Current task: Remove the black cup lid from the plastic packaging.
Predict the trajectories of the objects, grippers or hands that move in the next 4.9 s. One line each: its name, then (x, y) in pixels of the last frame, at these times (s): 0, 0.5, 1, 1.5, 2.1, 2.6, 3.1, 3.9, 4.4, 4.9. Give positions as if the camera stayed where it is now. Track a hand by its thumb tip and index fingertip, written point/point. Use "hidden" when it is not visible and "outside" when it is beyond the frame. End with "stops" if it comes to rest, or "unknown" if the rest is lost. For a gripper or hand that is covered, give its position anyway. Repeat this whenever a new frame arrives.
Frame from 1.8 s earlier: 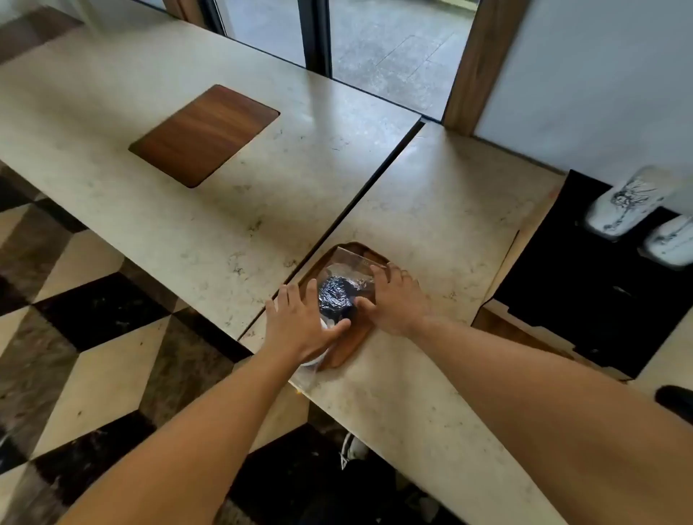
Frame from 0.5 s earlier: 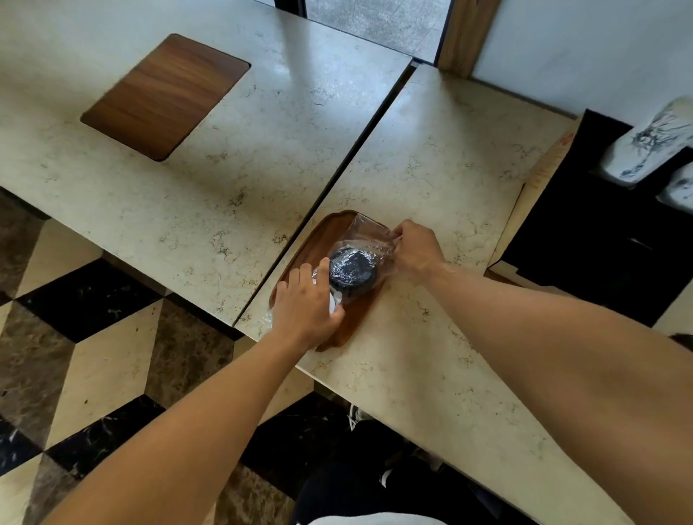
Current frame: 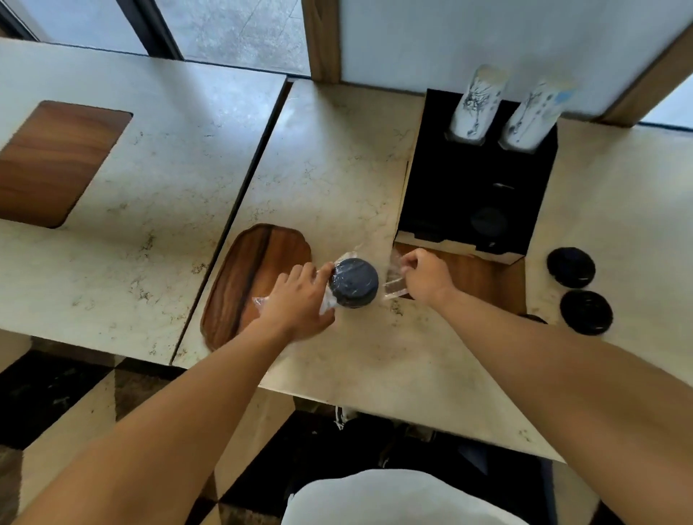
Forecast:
clear plastic bag: (352, 281) (400, 310) (401, 320) (416, 311) (415, 311) (421, 315) (425, 318) (401, 308) (395, 312) (393, 313)
stack of black cup lids: (353, 283) (397, 316) (396, 321) (408, 321) (408, 321) (409, 322) (409, 322) (395, 319) stops
stack of white cup lids: (324, 304) (385, 328) (384, 320) (384, 320) (384, 320) (384, 320) (384, 320) (353, 320) (347, 316) (345, 317)
left hand: (335, 309)/(327, 262) (374, 337)/(378, 291) (390, 347)/(376, 289) (427, 330)/(407, 292) (422, 328)/(403, 297) (422, 328)/(403, 300) (423, 328)/(405, 299) (398, 348)/(375, 287) (392, 343)/(373, 297) (389, 345)/(371, 298)
right hand: (404, 266)/(400, 262) (451, 317)/(447, 311) (444, 321)/(446, 317) (432, 310)/(438, 307) (430, 305)/(433, 308) (445, 301)/(446, 307) (469, 295)/(466, 299) (447, 313)/(434, 309) (413, 317)/(419, 314) (403, 315)/(412, 314)

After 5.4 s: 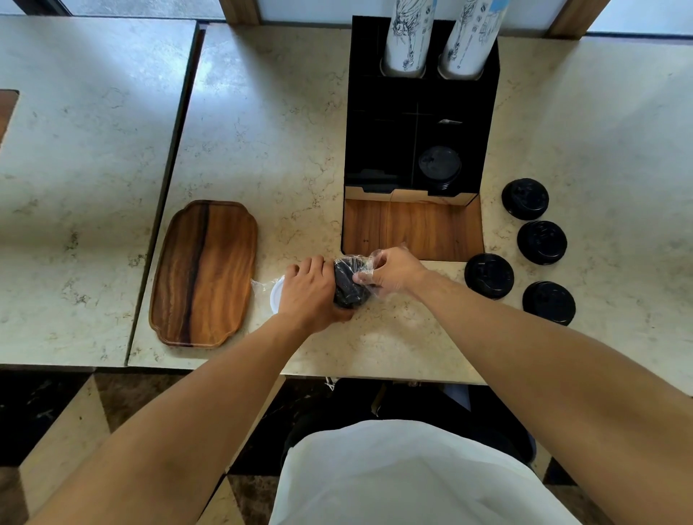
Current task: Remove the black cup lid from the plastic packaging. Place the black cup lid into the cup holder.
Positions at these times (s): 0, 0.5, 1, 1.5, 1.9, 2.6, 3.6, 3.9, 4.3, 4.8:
clear plastic bag: (349, 276) (349, 277) (351, 278) (352, 278) (358, 272) (360, 247) (367, 235) stops
stack of black cup lids: (351, 281) (351, 283) (354, 282) (395, 268) (422, 257) (433, 208) (448, 143) (446, 148) (440, 153) (441, 155)
stack of white cup lids: (278, 296) (276, 298) (277, 298) (277, 297) (279, 296) (276, 279) (282, 265) stops
left hand: (356, 313)/(326, 270) (354, 317)/(324, 274) (353, 314)/(327, 267) (350, 298)/(325, 273) (346, 288)/(323, 270) (341, 267)/(321, 252) (347, 253)/(324, 243) (347, 252)/(325, 242) (349, 252)/(325, 241) (351, 249)/(324, 241)
right hand: (352, 279)/(369, 276) (352, 281)/(367, 273) (351, 281)/(357, 273) (401, 264)/(402, 256) (425, 247)/(436, 241) (442, 211)/(444, 203) (455, 151)/(456, 165) (452, 155)/(447, 178) (451, 159)/(447, 181) (452, 159)/(455, 177)

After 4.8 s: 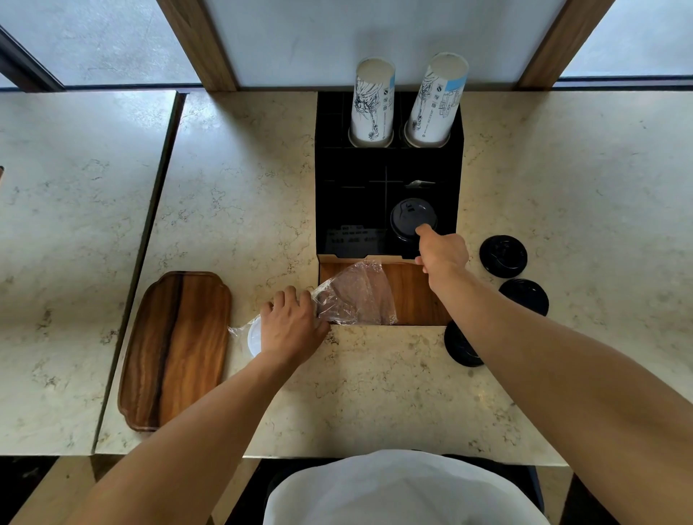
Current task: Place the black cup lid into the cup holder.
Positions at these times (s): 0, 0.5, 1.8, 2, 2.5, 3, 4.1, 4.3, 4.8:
right hand: (423, 225)/(430, 239) (417, 219)/(441, 210) (401, 250)/(428, 198) (400, 249)/(424, 199) (413, 248)/(426, 194) (387, 230)/(423, 202) (433, 247)/(405, 220) (434, 246)/(406, 224) (395, 282)/(383, 283)

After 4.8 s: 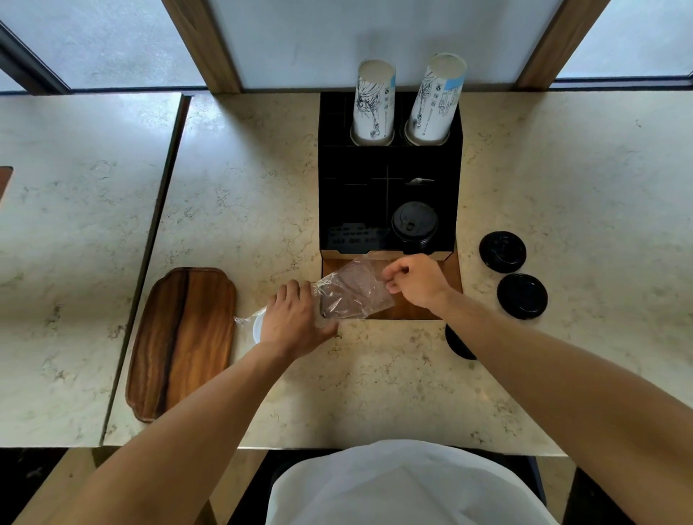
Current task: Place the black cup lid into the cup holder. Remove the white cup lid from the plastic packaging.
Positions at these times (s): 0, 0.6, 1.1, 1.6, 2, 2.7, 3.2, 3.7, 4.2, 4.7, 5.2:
clear plastic bag: (340, 294) (309, 311) (307, 320) (324, 316) (323, 316) (311, 324) (306, 343) (257, 357) (296, 345) (302, 343) (278, 358)
stack of white cup lids: (261, 327) (282, 338) (286, 342) (308, 329) (312, 332) (327, 320) (330, 321) (340, 319) (343, 306) (351, 300) (347, 292)
left hand: (338, 319)/(307, 290) (310, 356)/(263, 304) (303, 362)/(271, 318) (322, 352)/(293, 303) (326, 356)/(294, 305) (300, 362)/(277, 329) (329, 358)/(295, 305) (326, 349)/(308, 309) (320, 348)/(297, 319) (306, 353)/(302, 338) (279, 340)/(268, 337)
right hand: (397, 276)/(386, 278) (354, 302)/(333, 300) (329, 321)/(316, 321) (317, 322)/(319, 324) (303, 323)/(329, 333) (351, 317)/(347, 308) (343, 315)/(344, 314) (350, 306)/(353, 309) (352, 294)/(354, 294) (361, 286)/(365, 288) (360, 285)/(362, 288)

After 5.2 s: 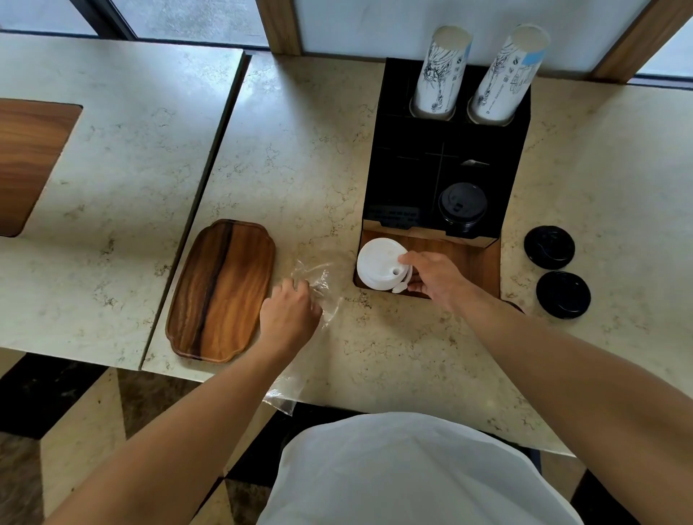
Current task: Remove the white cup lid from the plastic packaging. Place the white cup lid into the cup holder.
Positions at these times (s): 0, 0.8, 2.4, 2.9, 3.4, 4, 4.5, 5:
stack of white cup lids: (382, 264) (379, 267) (396, 198) stops
left hand: (311, 300)/(301, 296) (343, 262)/(338, 269) (381, 212)/(378, 186) (385, 210)/(385, 190) (385, 207)/(388, 190) (383, 209)/(382, 190) (371, 212)/(365, 189) (387, 242)/(378, 221)
right hand: (397, 258)/(398, 263) (391, 271)/(395, 275) (404, 203)/(424, 193) (413, 208)/(415, 205) (399, 217)/(402, 219) (411, 215)/(411, 206) (414, 205)/(423, 187) (416, 245)/(438, 222)

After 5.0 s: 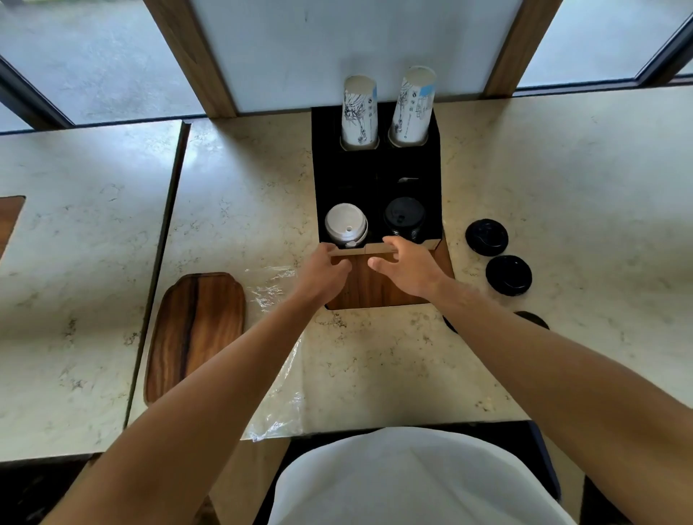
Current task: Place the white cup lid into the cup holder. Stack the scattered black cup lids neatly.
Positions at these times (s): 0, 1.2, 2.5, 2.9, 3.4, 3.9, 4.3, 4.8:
black cup lid: (450, 324) (464, 310) (469, 323) (478, 325) (468, 332) (460, 334) (452, 310) (442, 289)
black cup lid: (532, 320) (532, 320) (559, 339) (551, 337) (487, 329) (468, 330) (456, 304) (445, 283)
left hand: (346, 261)/(334, 246) (429, 315)/(423, 312) (463, 322)/(463, 316) (472, 323)/(472, 317) (465, 310)/(467, 321) (461, 327)/(459, 326) (449, 304)/(447, 300) (439, 276)/(439, 277)
right hand: (370, 258)/(386, 234) (450, 327)/(475, 292) (529, 337)/(571, 324) (526, 344)/(563, 326) (483, 352)/(504, 299) (471, 355)/(479, 299) (475, 315)/(483, 276) (484, 274)/(527, 261)

